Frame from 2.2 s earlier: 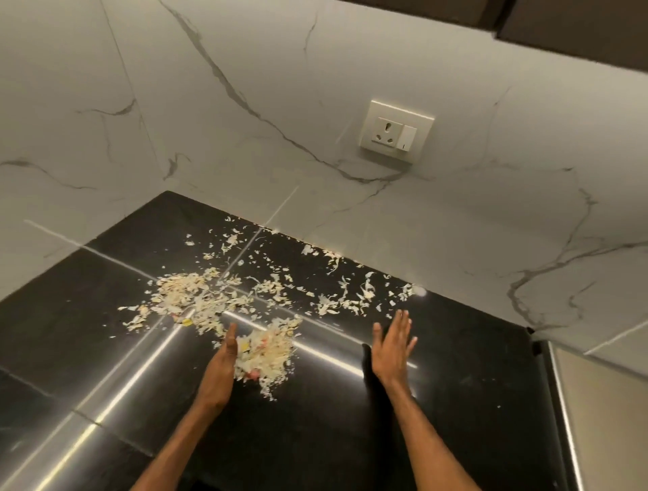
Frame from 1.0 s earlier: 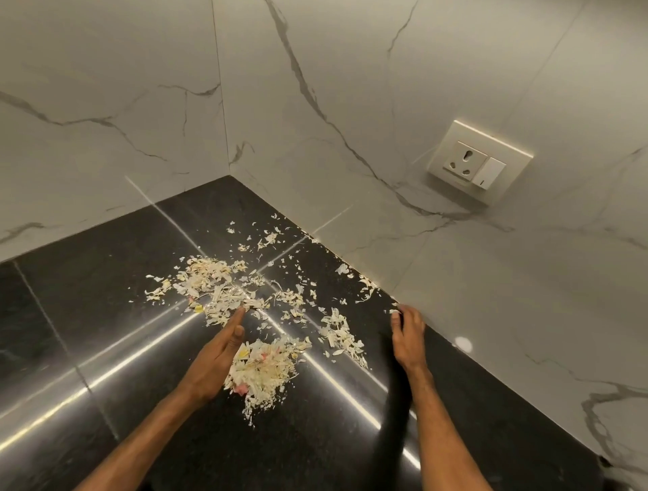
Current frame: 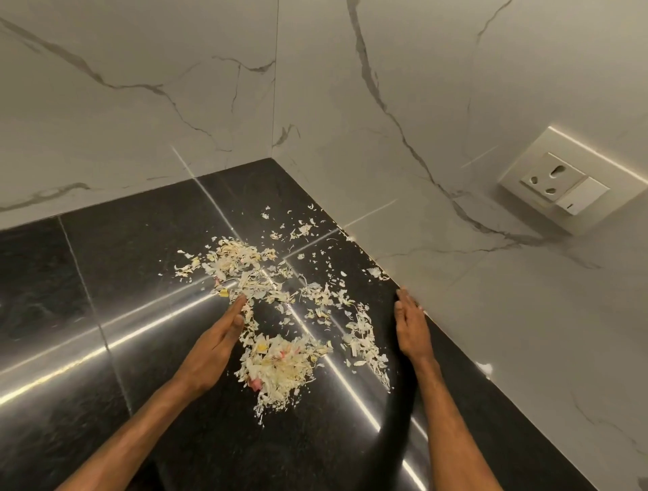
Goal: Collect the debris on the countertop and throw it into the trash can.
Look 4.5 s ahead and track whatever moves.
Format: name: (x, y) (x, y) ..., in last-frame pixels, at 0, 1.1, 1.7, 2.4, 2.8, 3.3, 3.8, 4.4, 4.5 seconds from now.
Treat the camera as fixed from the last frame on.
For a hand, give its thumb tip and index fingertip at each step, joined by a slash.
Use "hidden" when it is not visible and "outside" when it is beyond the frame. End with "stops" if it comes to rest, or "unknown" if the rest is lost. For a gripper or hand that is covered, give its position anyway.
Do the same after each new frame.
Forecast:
pile of pale vegetable peel scraps: (277, 349) (283, 351) (281, 352) (258, 332) (258, 331) (272, 305) (264, 312) (259, 319) (259, 319)
left hand: (239, 315)/(245, 291) (255, 325)/(260, 300) (222, 326)/(233, 305) (169, 259)/(177, 246) (195, 235)/(200, 225) (238, 309)/(257, 292) (164, 281)/(184, 265) (114, 241)/(125, 228) (130, 237)/(139, 223)
right hand: (397, 303)/(400, 290) (408, 317)/(413, 308) (340, 347)/(357, 329) (284, 358)/(311, 343) (267, 357)/(298, 346) (251, 312)/(279, 309) (196, 341)/(220, 307) (121, 286)/(134, 256) (138, 273)/(155, 247)

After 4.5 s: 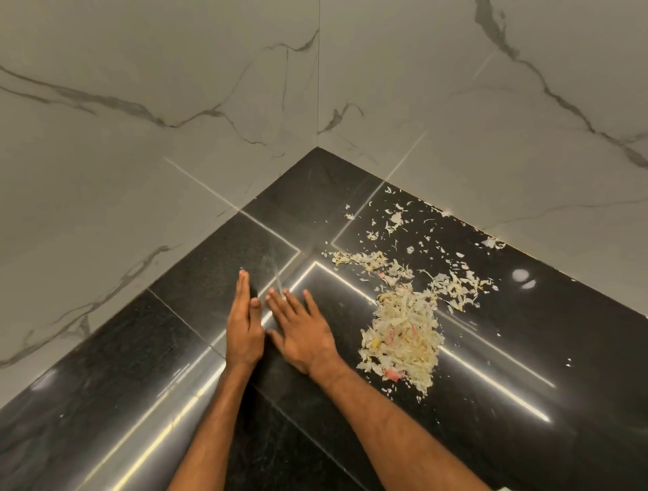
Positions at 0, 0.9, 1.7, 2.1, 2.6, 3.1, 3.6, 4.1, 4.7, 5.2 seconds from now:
pile of pale vegetable peel scraps: (403, 331) (403, 331) (403, 326) (406, 301) (392, 276) stops
left hand: (257, 294)/(246, 272) (241, 256)/(235, 240) (363, 206)/(355, 189) (344, 185)/(341, 175) (337, 182)/(330, 173) (307, 181)/(306, 173) (244, 194)/(246, 185) (248, 192)/(248, 183) (282, 186)/(274, 180) (282, 187)/(277, 182)
right hand: (270, 326)/(271, 292) (246, 284)/(249, 253) (400, 204)/(402, 184) (381, 208)/(371, 192) (325, 172)/(330, 155) (335, 183)/(335, 181) (269, 197)/(264, 195) (269, 200)/(256, 192) (332, 175)/(334, 161) (332, 173)/(324, 164)

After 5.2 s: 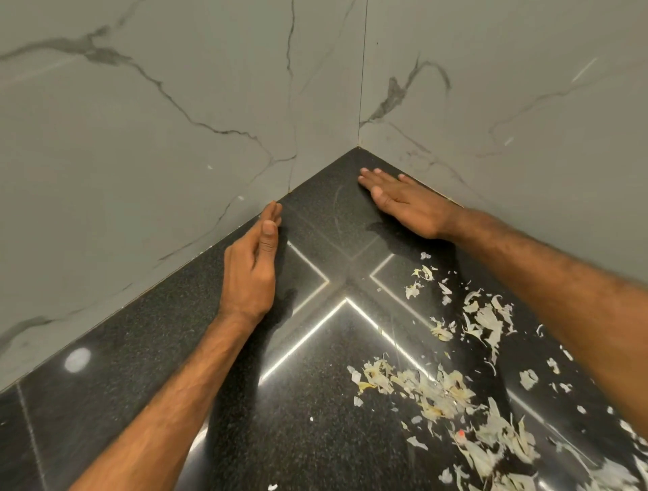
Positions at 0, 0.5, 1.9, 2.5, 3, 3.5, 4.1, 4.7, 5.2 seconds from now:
pile of pale vegetable peel scraps: (471, 420) outside outside outside outside outside outside outside outside
left hand: (267, 222)/(273, 205) (371, 326)/(381, 273) (460, 341)/(445, 284) (461, 342)/(449, 285) (465, 347)/(453, 288) (468, 350)/(455, 289) stops
right hand: (375, 194)/(363, 177) (479, 285)/(426, 272) (515, 351)/(474, 297) (573, 308)/(549, 272) (631, 376)/(575, 319) outside/(641, 339) outside outside outside/(580, 343)

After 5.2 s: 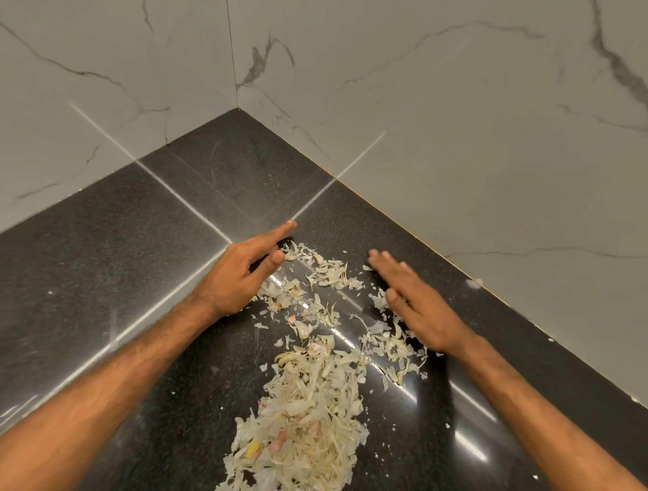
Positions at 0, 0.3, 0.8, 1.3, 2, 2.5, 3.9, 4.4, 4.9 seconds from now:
pile of pale vegetable peel scraps: (307, 400) (306, 404) (310, 403) (310, 394) (306, 412) (311, 429) outside (332, 489) outside
left hand: (283, 248)/(292, 220) (295, 257)/(299, 223) (218, 255)/(232, 224) (53, 292)/(38, 247) (208, 327)/(212, 274) (268, 366)/(269, 307) outside/(271, 466) outside/(282, 457) outside/(299, 409)
right hand: (389, 286)/(373, 255) (401, 295)/(392, 260) (339, 248)/(337, 219) (301, 224)/(296, 196) (298, 260)/(285, 239) (397, 313)/(375, 278) outside/(421, 475) outside/(350, 451) outside/(482, 450)

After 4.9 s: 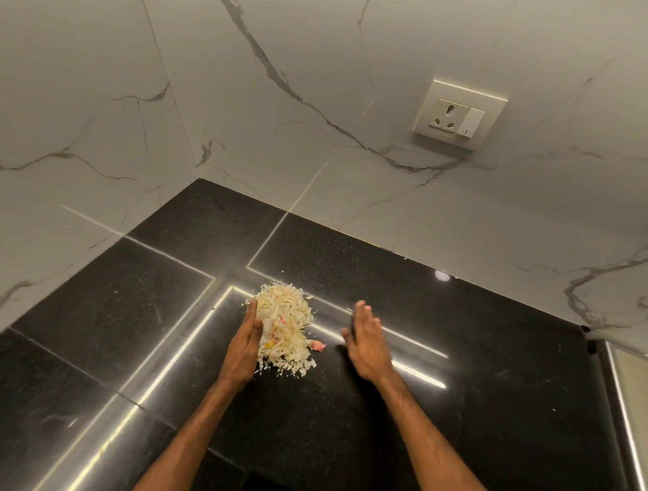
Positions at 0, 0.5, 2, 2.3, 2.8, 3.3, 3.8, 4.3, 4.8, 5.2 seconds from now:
pile of pale vegetable peel scraps: (283, 329) (291, 324) (285, 328) (283, 326) (282, 327) (278, 332) (274, 338) (281, 347) (262, 353) (266, 346)
left hand: (259, 317)/(255, 296) (271, 297)/(264, 272) (253, 305)/(245, 292) (250, 307)/(240, 293) (249, 292)/(243, 275) (243, 320)/(242, 299) (266, 310)/(269, 295) (271, 305)/(271, 288) (240, 329)/(249, 316) (209, 332)/(228, 321)
right hand: (342, 330)/(354, 305) (406, 280)/(413, 257) (331, 321)/(339, 299) (310, 307)/(321, 283) (295, 276)/(297, 261) (291, 288)/(280, 280) (286, 323)/(291, 302) (285, 306)/(285, 290) (251, 377)/(254, 329) (273, 357)/(265, 335)

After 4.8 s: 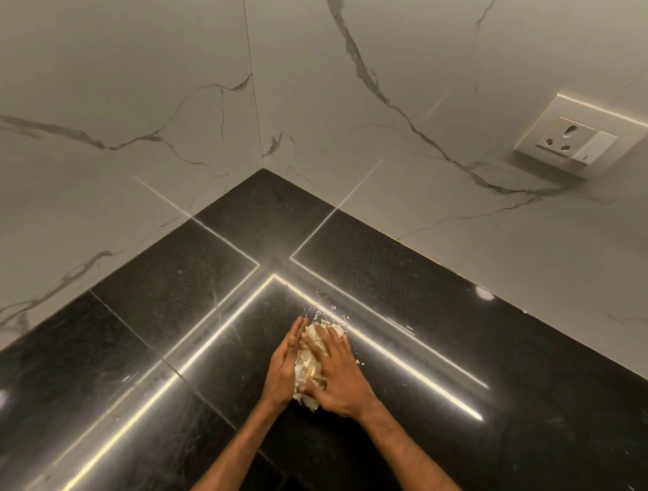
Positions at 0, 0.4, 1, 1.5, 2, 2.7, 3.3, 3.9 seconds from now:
pile of pale vegetable peel scraps: (312, 359) (314, 352) (324, 323) (317, 331) (305, 349) (262, 349) (236, 339) (267, 343)
left hand: (296, 333)/(302, 318) (265, 330)/(280, 320) (298, 309)/(334, 307) (310, 321)/(325, 321) (268, 308)/(292, 317) (244, 316)/(256, 323) (227, 313)/(234, 318) (253, 318)/(266, 319)
right hand: (298, 381)/(305, 333) (320, 364)/(314, 340) (323, 324)/(320, 312) (315, 341)/(314, 318) (336, 360)/(354, 336) (293, 368)/(285, 343) (267, 379)/(262, 352) (342, 311)/(334, 326)

